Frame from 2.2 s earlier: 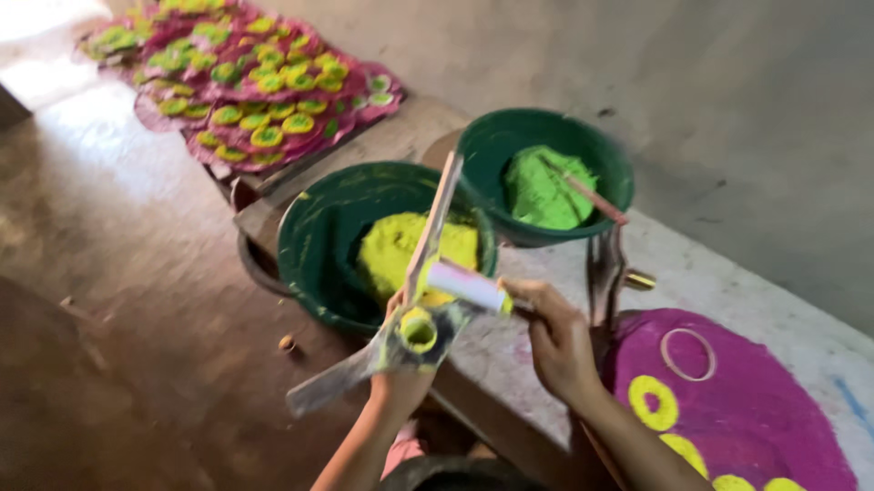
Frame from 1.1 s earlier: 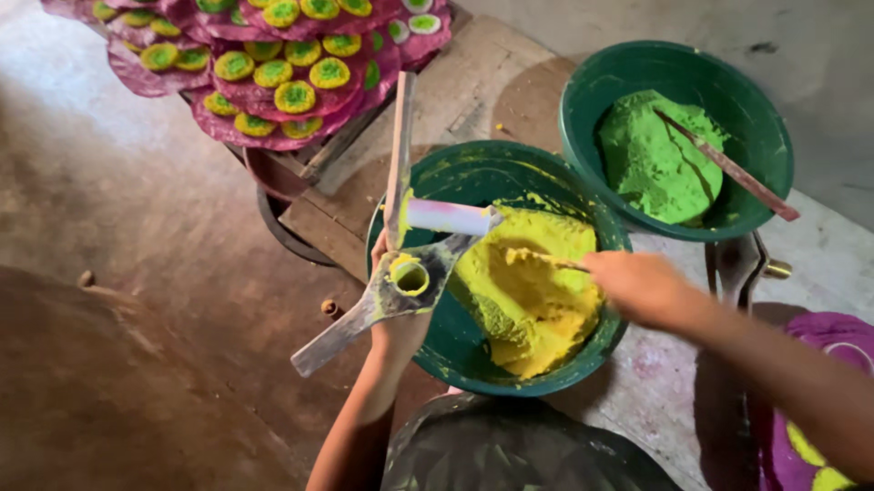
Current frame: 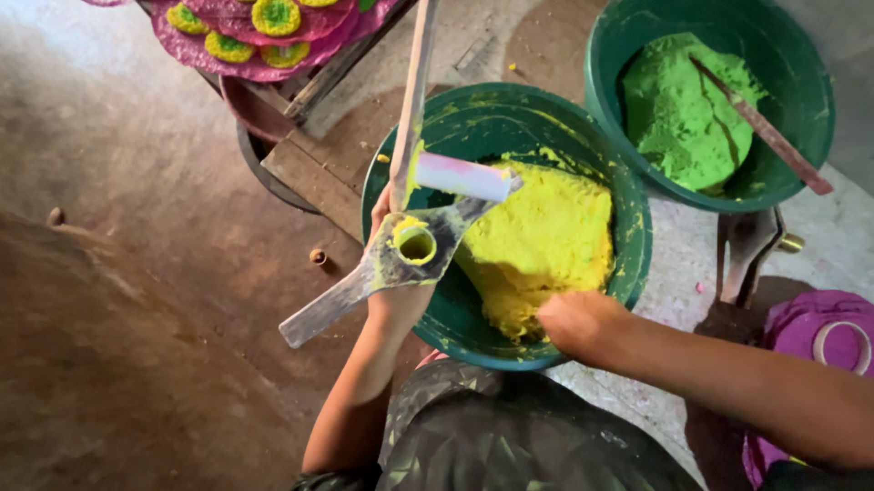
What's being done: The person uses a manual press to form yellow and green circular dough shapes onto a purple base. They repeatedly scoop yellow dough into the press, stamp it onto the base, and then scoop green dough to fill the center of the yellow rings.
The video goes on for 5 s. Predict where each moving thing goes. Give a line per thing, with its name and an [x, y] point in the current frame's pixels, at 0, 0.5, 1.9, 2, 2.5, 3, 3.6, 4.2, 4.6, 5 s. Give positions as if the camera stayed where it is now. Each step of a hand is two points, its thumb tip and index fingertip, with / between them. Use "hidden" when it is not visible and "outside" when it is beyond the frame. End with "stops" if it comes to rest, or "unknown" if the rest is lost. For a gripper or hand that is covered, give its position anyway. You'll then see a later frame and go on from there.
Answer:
wooden dough press with brass barrel and yellow residue: [412, 237] [405, 219] [483, 187] [465, 173] [495, 187] [493, 181] [469, 104] [436, 78] [644, 231] [671, 361]
wooden spatula with yellow dough residue: [522, 317] [539, 322] [532, 219] [583, 221] [654, 234] [653, 241] [541, 224] [561, 239] [578, 227] [601, 212]
left hand: [453, 235]/[402, 182] [445, 223]/[415, 180] [497, 223]/[495, 148] [486, 208]/[481, 140] [516, 227]/[515, 145] [503, 212]/[503, 130] [485, 138]/[459, 74] [461, 123]/[458, 94] [581, 295]/[626, 253] [643, 376]/[672, 327]
right hand: [559, 327]/[564, 333] [532, 324]/[538, 324] [572, 245]/[567, 235] [635, 250]/[601, 220] [548, 240]/[549, 229] [550, 232]/[550, 217] [551, 234]/[544, 202] [567, 262]/[571, 216] [863, 188]/[835, 75] [730, 411]/[784, 429]

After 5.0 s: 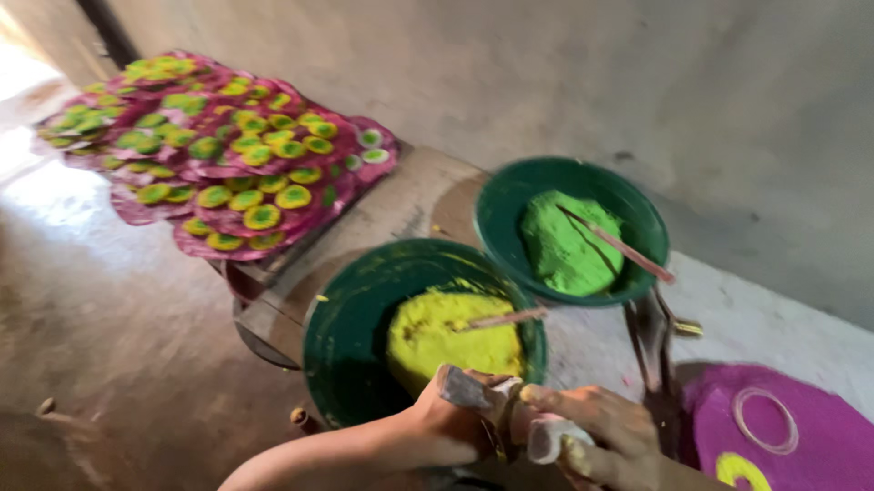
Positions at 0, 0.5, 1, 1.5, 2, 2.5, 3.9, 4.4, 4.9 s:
wooden dough press with brass barrel and yellow residue: [508, 415] [766, 485] outside outside outside [788, 464] outside outside [825, 457]
thin pale guide ring: [766, 420] [766, 420] [766, 420] [723, 472] [723, 482] [723, 482] [730, 480] [733, 416] [743, 441]
left hand: [503, 436]/[523, 394] outside/[764, 482] [675, 412]/[653, 375] outside [736, 399]/[765, 389] [672, 342]/[692, 351] outside/[728, 422] [721, 451]/[724, 370] [716, 319]/[766, 341]
right hand: [552, 446]/[548, 435] outside outside outside outside outside outside outside outside

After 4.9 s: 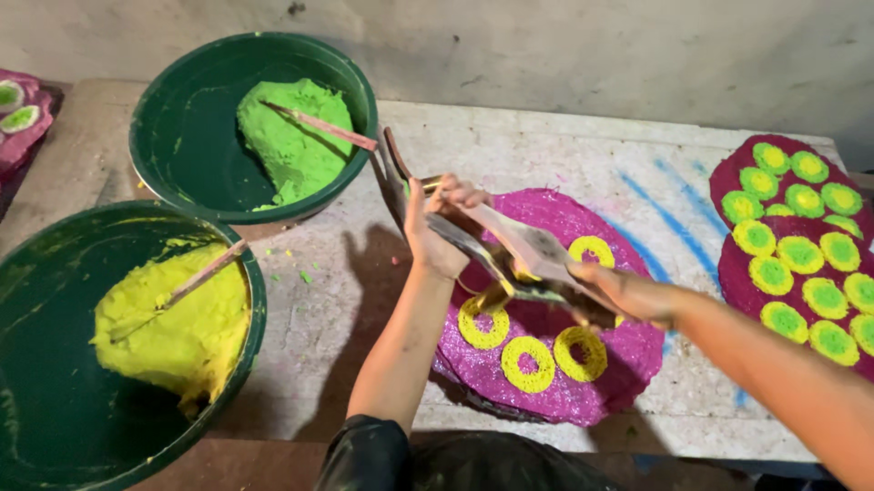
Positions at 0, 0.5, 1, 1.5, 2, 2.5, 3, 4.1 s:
wooden dough press with brass barrel and yellow residue: [519, 262] [496, 253] [477, 236] [613, 241] [714, 335] [731, 379] [605, 488] [293, 312]
thin pale guide ring: [478, 273] [478, 273] [478, 273] [486, 264] [494, 267] [506, 260] [549, 305] [549, 305]
left hand: [403, 178]/[447, 181] [392, 198]/[417, 210] [375, 175]/[402, 190] [503, 258]/[473, 219] [530, 287]/[491, 210] [525, 286]/[495, 219] outside/[624, 469] [296, 371]/[303, 360]
right hand: [571, 262]/[573, 312] [538, 254]/[563, 292] [518, 242]/[535, 274] [665, 253]/[643, 297] [768, 393]/[683, 374] [772, 436]/[693, 412] outside/[700, 472] [363, 291]/[331, 249]

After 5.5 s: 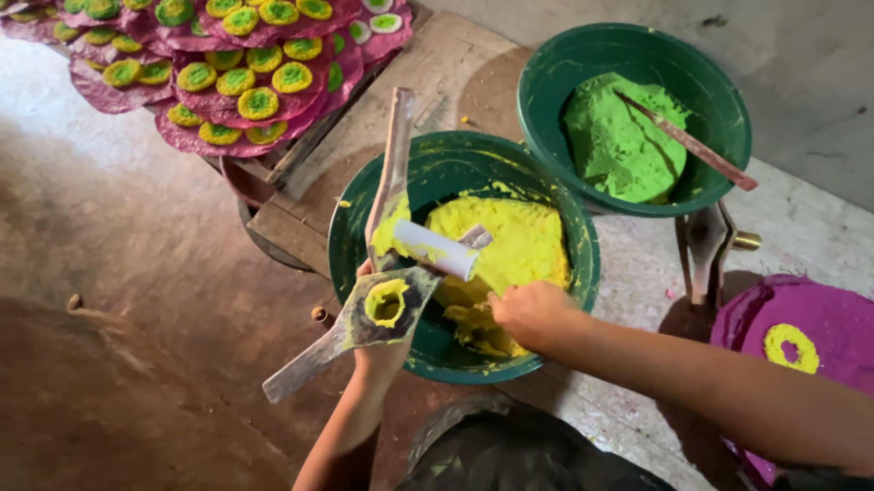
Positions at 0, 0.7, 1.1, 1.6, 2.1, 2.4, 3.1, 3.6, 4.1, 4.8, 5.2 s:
wooden dough press with brass barrel and yellow residue: [388, 289] [388, 277] [471, 277] [429, 274] [413, 239] [412, 216] [533, 266] outside outside outside outside
wooden spatula with yellow dough residue: [486, 308] [559, 341] [555, 283] [544, 290] [502, 247] [507, 307] [528, 308] stops
thin pale guide ring: outside outside outside outside outside outside outside outside outside [851, 413] [867, 419]
left hand: [422, 290]/[402, 268] [423, 285]/[404, 264] [471, 297]/[460, 242] [443, 287]/[433, 224] [433, 252]/[410, 218] [431, 240]/[391, 181] [506, 330]/[529, 298] outside/[754, 470] outside [804, 424]/[821, 413] outside
right hand: [510, 315]/[503, 306] [580, 348]/[562, 343] [574, 294]/[561, 288] [623, 326]/[594, 302] [548, 294]/[525, 247] [513, 321]/[502, 296] [624, 320]/[656, 236] outside outside outside outside

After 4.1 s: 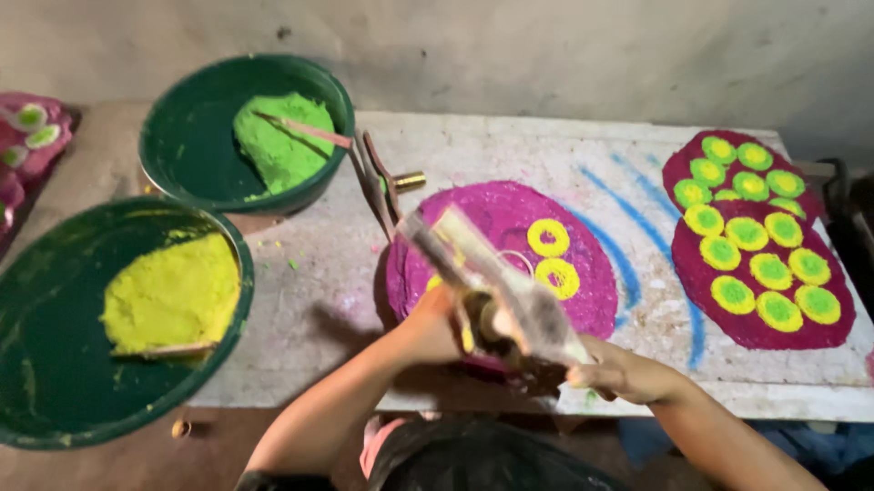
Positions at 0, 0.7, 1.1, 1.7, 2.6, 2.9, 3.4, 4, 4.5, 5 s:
wooden dough press with brass barrel and yellow residue: [505, 314] [602, 273] [531, 287] [491, 254] [507, 256] [602, 244] [662, 275] [620, 261] [501, 210] [513, 200]
thin pale guide ring: [512, 269] [494, 271] [488, 271] [488, 271] [488, 271] [486, 266] [496, 254] [497, 231] stops
left hand: [498, 352]/[501, 313] [471, 298]/[480, 283] [431, 206]/[466, 187] [401, 201]/[413, 206] [428, 196]/[438, 200] [495, 238]/[485, 210] [505, 282]/[479, 225] [522, 213]/[491, 184] [415, 154]/[438, 166] [438, 156]/[454, 167]
right hand: [564, 370]/[536, 316] [629, 340]/[616, 302] [586, 296]/[568, 340] [534, 254]/[552, 303] [553, 266]/[566, 304] [657, 254]/[625, 288] [713, 316]/[644, 304] [668, 294]/[614, 311] [536, 212]/[546, 250] [544, 203]/[555, 225]

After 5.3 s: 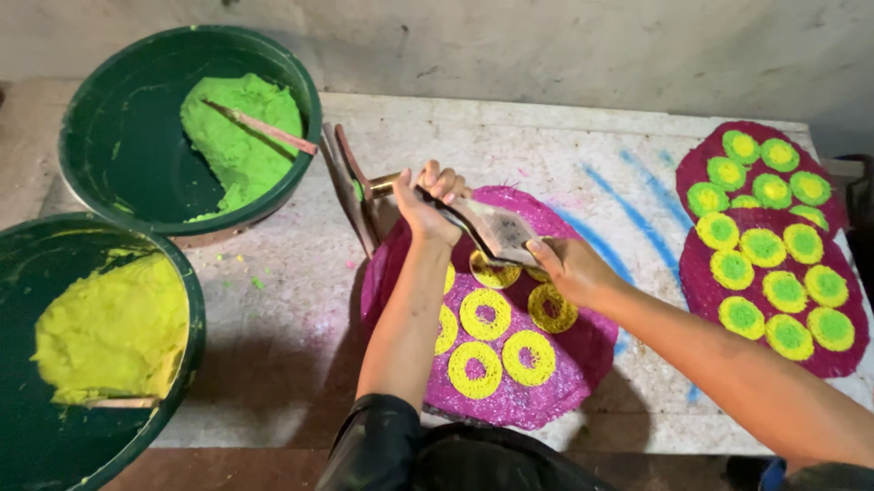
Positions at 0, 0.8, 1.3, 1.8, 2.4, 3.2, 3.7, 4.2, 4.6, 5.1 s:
wooden dough press with brass barrel and yellow residue: [494, 232] [636, 273] [672, 311] [668, 320] [668, 318] [658, 321] [654, 320] [653, 318] [652, 321] [542, 397]
thin pale guide ring: [494, 266] [496, 261] [493, 265] [493, 270] [494, 265] [494, 261] [494, 261] [493, 255] [489, 234] [464, 233]
left hand: [407, 170]/[428, 187] [494, 278]/[494, 237] [505, 289]/[479, 228] [506, 283]/[507, 257] [506, 277]/[497, 236] [508, 269]/[511, 246] [501, 267]/[506, 240] [503, 280]/[483, 222] [498, 259]/[473, 209] [543, 451]/[576, 369]
right hand: [531, 243]/[540, 266] [685, 318]/[627, 329] [711, 362]/[644, 361] [703, 373]/[638, 370] [698, 371]/[637, 368] [688, 371]/[630, 368] [683, 372]/[627, 366] [681, 371]/[627, 365] [683, 373]/[628, 370] [595, 457]/[603, 397]

